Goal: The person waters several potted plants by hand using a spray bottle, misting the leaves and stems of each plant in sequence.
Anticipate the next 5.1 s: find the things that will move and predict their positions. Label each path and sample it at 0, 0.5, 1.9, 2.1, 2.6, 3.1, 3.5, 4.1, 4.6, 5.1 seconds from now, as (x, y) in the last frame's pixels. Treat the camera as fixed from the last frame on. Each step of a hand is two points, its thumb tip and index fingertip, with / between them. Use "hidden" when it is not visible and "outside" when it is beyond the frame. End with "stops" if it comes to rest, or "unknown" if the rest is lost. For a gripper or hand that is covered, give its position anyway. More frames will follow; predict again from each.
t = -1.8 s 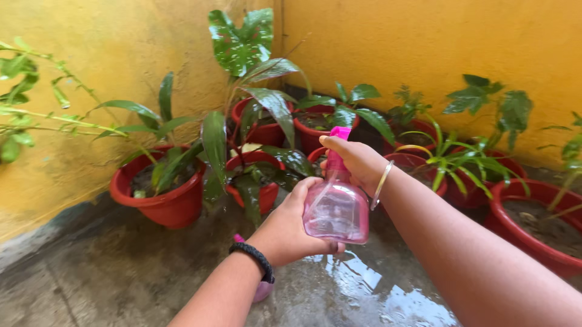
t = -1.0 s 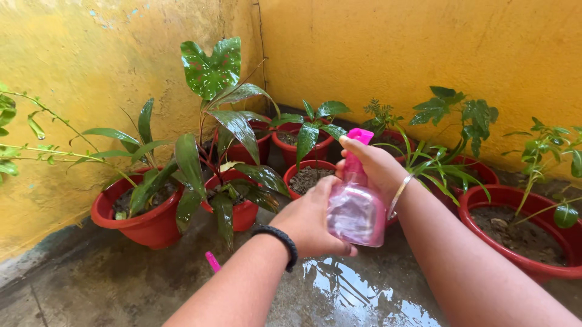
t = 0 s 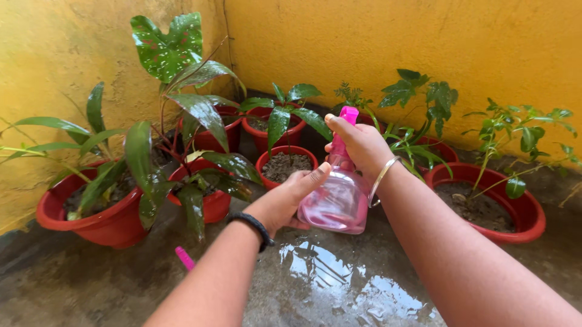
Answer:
pink translucent spray bottle: (336, 187) (398, 186) (412, 193) (429, 189) (480, 192) (489, 197) (491, 192) (449, 181) (408, 171) (407, 170)
left hand: (324, 167)/(324, 181) (398, 165)/(383, 179) (418, 170)/(397, 182) (437, 165)/(412, 177) (499, 165)/(463, 176) (508, 169)/(476, 183) (504, 164)/(476, 179) (461, 156)/(435, 166) (417, 147)/(391, 158) (411, 146)/(389, 159)
right hand: (330, 117)/(331, 141) (396, 122)/(393, 138) (416, 131)/(410, 145) (438, 123)/(432, 140) (516, 132)/(501, 146) (530, 139)/(515, 157) (533, 132)/(516, 149) (482, 121)/(468, 138) (434, 115)/(424, 134) (428, 110)/(419, 124)

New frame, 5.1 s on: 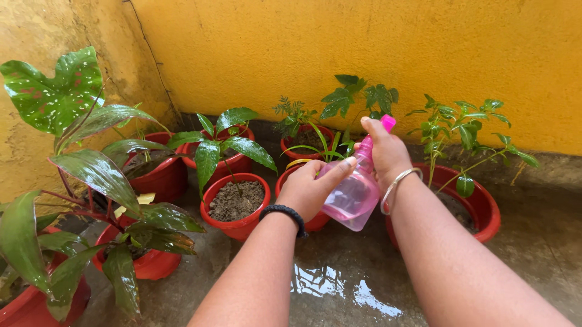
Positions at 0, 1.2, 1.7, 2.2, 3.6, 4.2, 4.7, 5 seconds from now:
pink translucent spray bottle: (356, 185) (358, 156) (368, 153) (352, 160) (312, 177) (314, 171) (317, 166) (322, 165)
left hand: (350, 164)/(336, 175) (356, 135)/(338, 148) (366, 129)/(350, 144) (348, 139)/(334, 153) (301, 154)/(302, 169) (308, 149)/(303, 165) (310, 144)/(306, 157) (315, 146)/(310, 159)
right hand: (367, 117)/(362, 132) (373, 92)/(368, 109) (385, 89)/(380, 104) (368, 95)/(362, 111) (311, 114)/(312, 136) (314, 112)/(312, 126) (314, 107)/(315, 124) (319, 107)/(316, 115)

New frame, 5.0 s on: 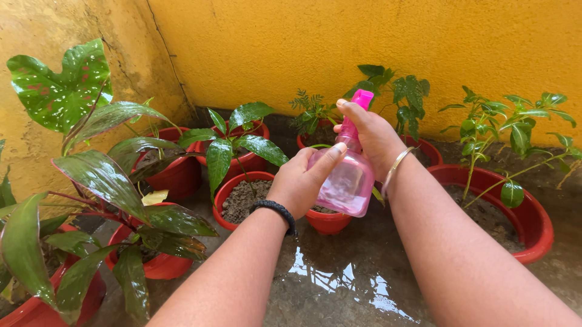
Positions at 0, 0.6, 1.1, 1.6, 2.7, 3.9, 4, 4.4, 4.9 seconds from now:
pink translucent spray bottle: (346, 169) (359, 171) (396, 187) (398, 192) (368, 184) (373, 182) (376, 184) (381, 185) (381, 186)
left hand: (340, 149)/(332, 161) (352, 150)/(344, 165) (392, 160)/(372, 183) (399, 165)/(372, 182) (363, 158)/(350, 176) (366, 156)/(352, 174) (370, 157)/(350, 175) stops
right hand: (344, 102)/(339, 111) (354, 101)/(351, 117) (387, 113)/(390, 134) (393, 110)/(389, 132) (368, 99)/(368, 127) (373, 100)/(373, 126) (375, 97)/(375, 126) (382, 103)/(384, 131) (381, 101)/(382, 124)

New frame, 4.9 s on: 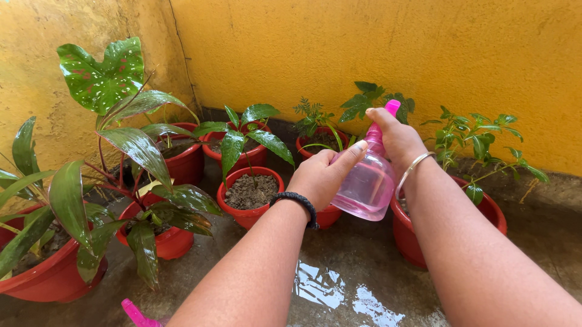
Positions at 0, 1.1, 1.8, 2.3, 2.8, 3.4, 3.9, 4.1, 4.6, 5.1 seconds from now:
pink translucent spray bottle: (366, 174) (360, 175) (299, 180) (247, 193) (248, 196) (256, 198) (249, 198) (248, 198) (243, 201) (204, 203)
left hand: (363, 147)/(346, 166) (355, 146)/(341, 171) (280, 158)/(287, 175) (205, 171)/(242, 172) (212, 179)/(240, 180) (216, 184)/(241, 177) (209, 185)/(234, 177) (206, 185)/(235, 181) (200, 189)/(228, 182) (149, 189)/(200, 182)
right hand: (371, 108)/(370, 127) (364, 112)/(366, 136) (296, 108)/(300, 131) (235, 122)/(244, 144) (228, 130)/(239, 150) (233, 133)/(241, 149) (227, 134)/(239, 154) (223, 134)/(232, 149) (216, 135)/(230, 153) (159, 130)/(185, 144)

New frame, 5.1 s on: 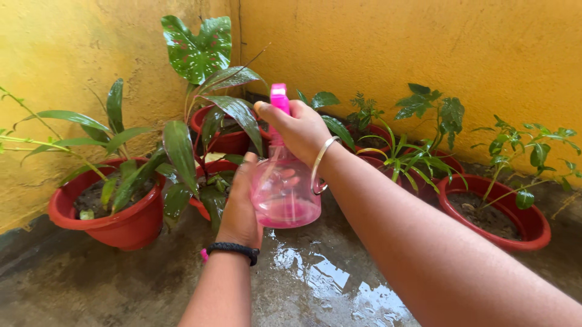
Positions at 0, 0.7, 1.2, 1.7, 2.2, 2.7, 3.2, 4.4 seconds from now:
pink translucent spray bottle: (285, 176) (231, 184) (234, 185) (237, 179) (225, 169) (242, 169) (253, 173) (253, 195)
left hand: (247, 156)/(280, 158) (190, 172)/(210, 165) (196, 172)/(218, 166) (200, 163)/(224, 160) (184, 158)/(203, 147) (204, 151)/(223, 142) (213, 154)/(235, 147) (220, 177)/(242, 179)
right hand: (258, 105)/(267, 121) (178, 131)/(198, 132) (185, 132)/(206, 140) (186, 122)/(203, 124) (171, 109)/(201, 113) (200, 105)/(223, 109) (211, 109)/(232, 107) (213, 139)/(224, 149)

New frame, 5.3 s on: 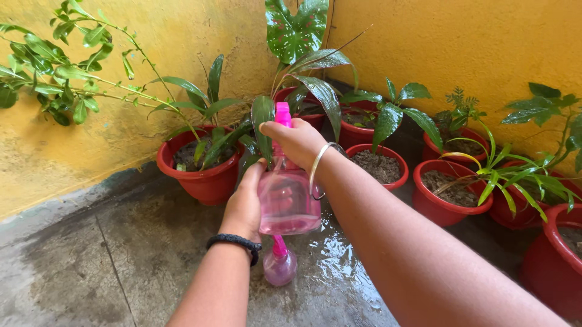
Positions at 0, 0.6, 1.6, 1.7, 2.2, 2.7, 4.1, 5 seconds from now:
pink translucent spray bottle: (288, 186) (321, 188) (305, 201) (300, 202) (316, 207) (327, 214) (301, 212) (293, 198)
left hand: (258, 161)/(280, 169) (299, 161)/(316, 176) (286, 173)/(294, 190) (280, 173)/(285, 189) (296, 180)/(307, 196) (311, 186)/(319, 204) (282, 184)/(290, 194) (274, 168)/(278, 188)
right hand: (264, 127)/(270, 137) (307, 126)/(307, 137) (295, 141)/(293, 148) (293, 142)/(290, 146) (306, 148)/(308, 157) (323, 158)/(321, 168) (295, 150)/(297, 162) (286, 134)/(286, 142)

